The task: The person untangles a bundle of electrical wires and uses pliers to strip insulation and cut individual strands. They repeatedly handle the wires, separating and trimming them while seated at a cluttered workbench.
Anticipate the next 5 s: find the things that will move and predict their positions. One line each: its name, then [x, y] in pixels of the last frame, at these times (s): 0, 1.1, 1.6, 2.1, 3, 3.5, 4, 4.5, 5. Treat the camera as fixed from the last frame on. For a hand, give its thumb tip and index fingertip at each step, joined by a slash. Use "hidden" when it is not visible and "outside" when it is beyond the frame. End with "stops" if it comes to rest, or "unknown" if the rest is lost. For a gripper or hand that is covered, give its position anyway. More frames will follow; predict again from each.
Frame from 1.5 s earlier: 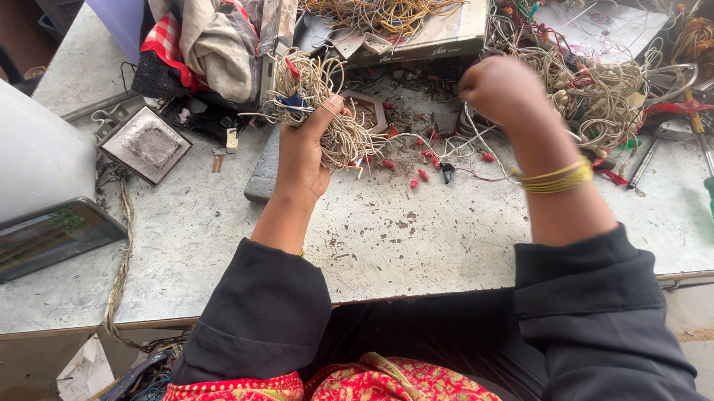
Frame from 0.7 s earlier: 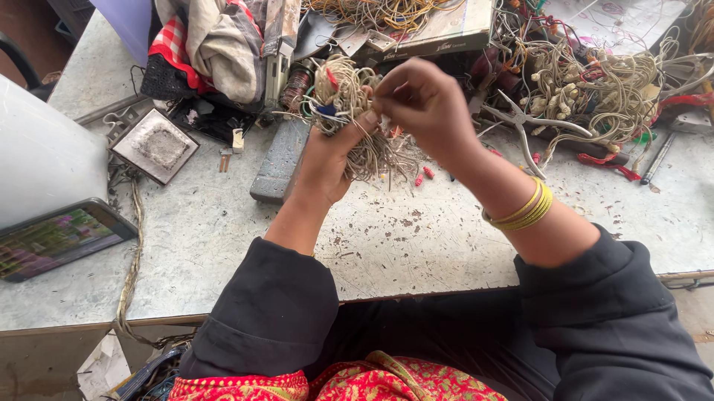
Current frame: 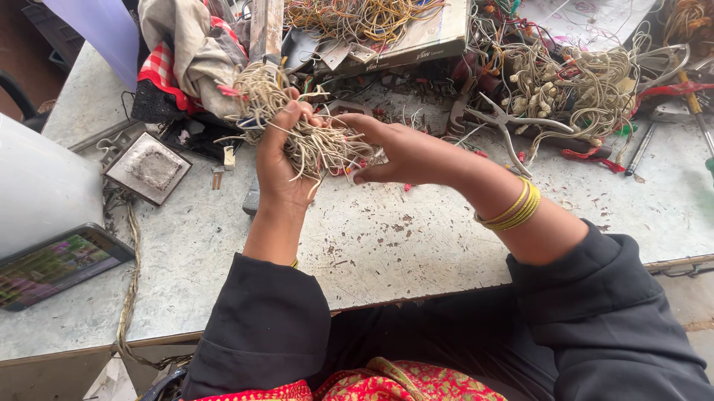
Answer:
bundle of off-white wires: [292, 120] [297, 127] [332, 131] [279, 128] [296, 126] [303, 121] [352, 117] [399, 110] [405, 128]
red cloth strip: [591, 157] [591, 157] [591, 157] [591, 157] [583, 148] [580, 145] [406, 67] [399, 128] [393, 178]
left hand: [291, 106]/[294, 91] [296, 109]/[303, 97] [342, 130]/[347, 119] [260, 109]/[272, 109] [299, 114]/[307, 120] [313, 116]/[314, 113] [366, 128]/[362, 101] [411, 134]/[396, 89] [388, 139]/[384, 77]
right hand: [355, 182]/[335, 119] [373, 125]/[375, 121] [364, 126]/[355, 114] [338, 158]/[338, 153] [480, 100]/[476, 85] [585, 153]/[588, 140] [419, 102]/[413, 89] [410, 133]/[414, 125] [425, 186]/[411, 174]

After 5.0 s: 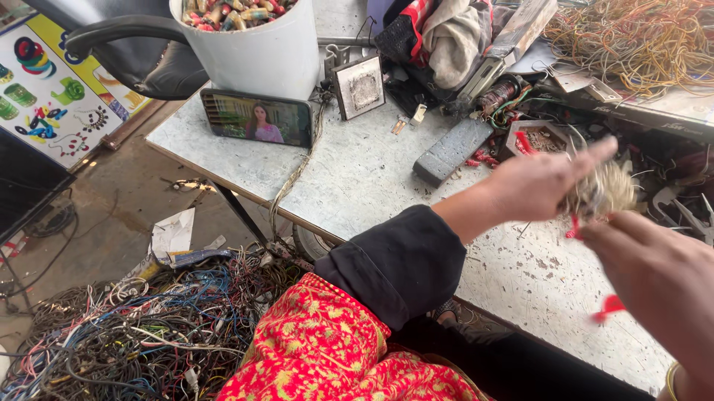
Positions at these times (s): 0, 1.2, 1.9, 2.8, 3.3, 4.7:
bundle of off-white wires: [597, 189] [562, 116] [606, 174] [627, 219] [639, 182] [582, 200]
red cloth strip: [576, 228] [618, 148] [576, 209] [629, 216] [623, 181] [605, 191]
left hand: [568, 189]/[615, 133] [586, 117]/[563, 106] [579, 183]/[596, 133] [621, 261]/[638, 152] [626, 216]/[627, 109] [605, 161]/[592, 194]
right hand: [592, 253]/[585, 234] [677, 184]/[651, 191] [593, 251]/[590, 240] [657, 186]/[643, 188] [621, 211]/[615, 189] [577, 216]/[568, 206]

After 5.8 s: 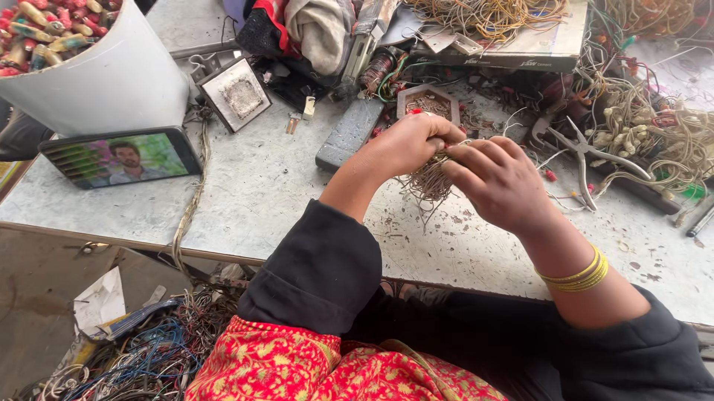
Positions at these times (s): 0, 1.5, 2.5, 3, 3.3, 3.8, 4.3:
bundle of off-white wires: [433, 169] [459, 167] [475, 172] [474, 173] [475, 171] [466, 162] [466, 162]
left hand: [443, 146]/[459, 140] [467, 135]/[459, 136] [471, 149]/[459, 143] [460, 138]/[460, 138] [470, 137]/[464, 135] [467, 136]/[464, 136] [464, 140]/[453, 136]
right hand: [455, 179]/[445, 163] [464, 152]/[466, 148] [473, 132]/[474, 127] [478, 134]/[477, 134] [473, 152]/[475, 139] [468, 150]/[473, 138] [471, 147]/[481, 144]

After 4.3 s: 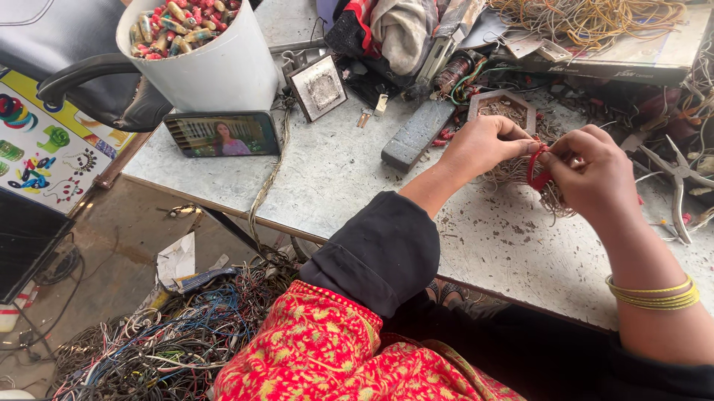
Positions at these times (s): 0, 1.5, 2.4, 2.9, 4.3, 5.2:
bundle of off-white wires: [535, 174] [481, 79] [427, 109] [423, 99] stops
red cloth strip: [538, 169] [480, 64] [429, 103] [427, 92] stops
metal long-nose pliers: [682, 172] [682, 172] [682, 172] [682, 172] outside [520, 132]
loose white wire strand: hidden [526, 156] [552, 130] [577, 124] [563, 132] [585, 159]
left hand: [537, 151]/[524, 146] [472, 72]/[476, 68] [432, 95]/[399, 79] [504, 147]/[529, 119] [496, 98]/[500, 82] [487, 120]/[486, 117]
right hand: [544, 159]/[556, 157] [538, 158]/[545, 125] [603, 129]/[601, 123] [607, 125]/[612, 118] [667, 142]/[662, 134] [514, 150]/[495, 156]

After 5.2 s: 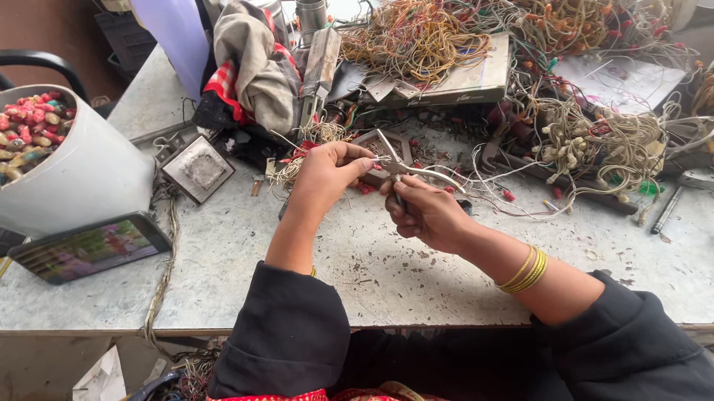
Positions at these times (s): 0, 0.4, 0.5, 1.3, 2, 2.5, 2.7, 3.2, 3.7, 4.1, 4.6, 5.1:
metal long-nose pliers: [397, 167] [397, 163] [398, 165] [400, 166] [410, 164] [405, 165] [405, 166] [400, 174] [408, 170] [398, 182] [402, 175] [401, 171]
loose white wire strand: [457, 175] [465, 179] [466, 178] [460, 176] [445, 168] [445, 154] [447, 157] [446, 162] [452, 166] [454, 165] [453, 167] [451, 171]
left hand: [369, 161]/[369, 157] [368, 157]/[372, 152] [369, 157]/[373, 153] [375, 155]/[380, 150] [396, 155]/[399, 150] [394, 151]/[395, 148] [394, 151]/[395, 149] [367, 135]/[368, 132] [366, 138]/[367, 133] [359, 137]/[362, 133] [369, 144]/[371, 139] [379, 163]/[374, 149]
right hand: [400, 181]/[386, 191] [456, 142]/[380, 191] [454, 143]/[378, 194] [425, 178]/[386, 194] [406, 179]/[409, 200] [410, 181]/[402, 177] [411, 180]/[402, 174] [411, 185]/[397, 187] [413, 180]/[389, 194] [402, 186]/[378, 206] [411, 178]/[388, 204] [405, 177]/[377, 197]

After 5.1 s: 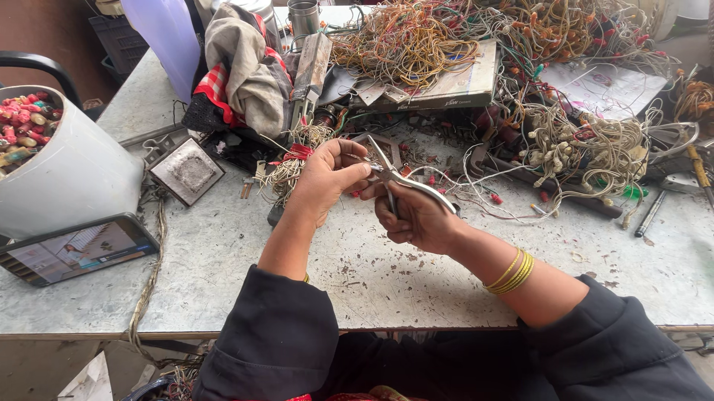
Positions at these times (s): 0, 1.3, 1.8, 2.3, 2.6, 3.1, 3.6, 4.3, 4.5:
metal long-nose pliers: [388, 173] [387, 169] [384, 172] [385, 181] [385, 175] [388, 182] stops
loose white wire strand: [437, 173] [441, 172] [455, 179] [436, 170] [438, 171] [435, 173] [441, 178] stops
left hand: [367, 165]/[363, 151] [361, 163]/[356, 142] [360, 168]/[354, 140] [360, 169]/[357, 143] [364, 168]/[361, 144] [375, 176]/[371, 172] [372, 170]/[369, 175] [379, 185]/[372, 189] [381, 181]/[371, 175]
right hand: [392, 179]/[365, 198] [401, 180]/[364, 189] [433, 155]/[363, 187] [390, 188]/[375, 192] [386, 184]/[370, 202] [366, 201]/[379, 210] [386, 187]/[383, 219] [384, 199]/[366, 194] [381, 198]/[365, 192]

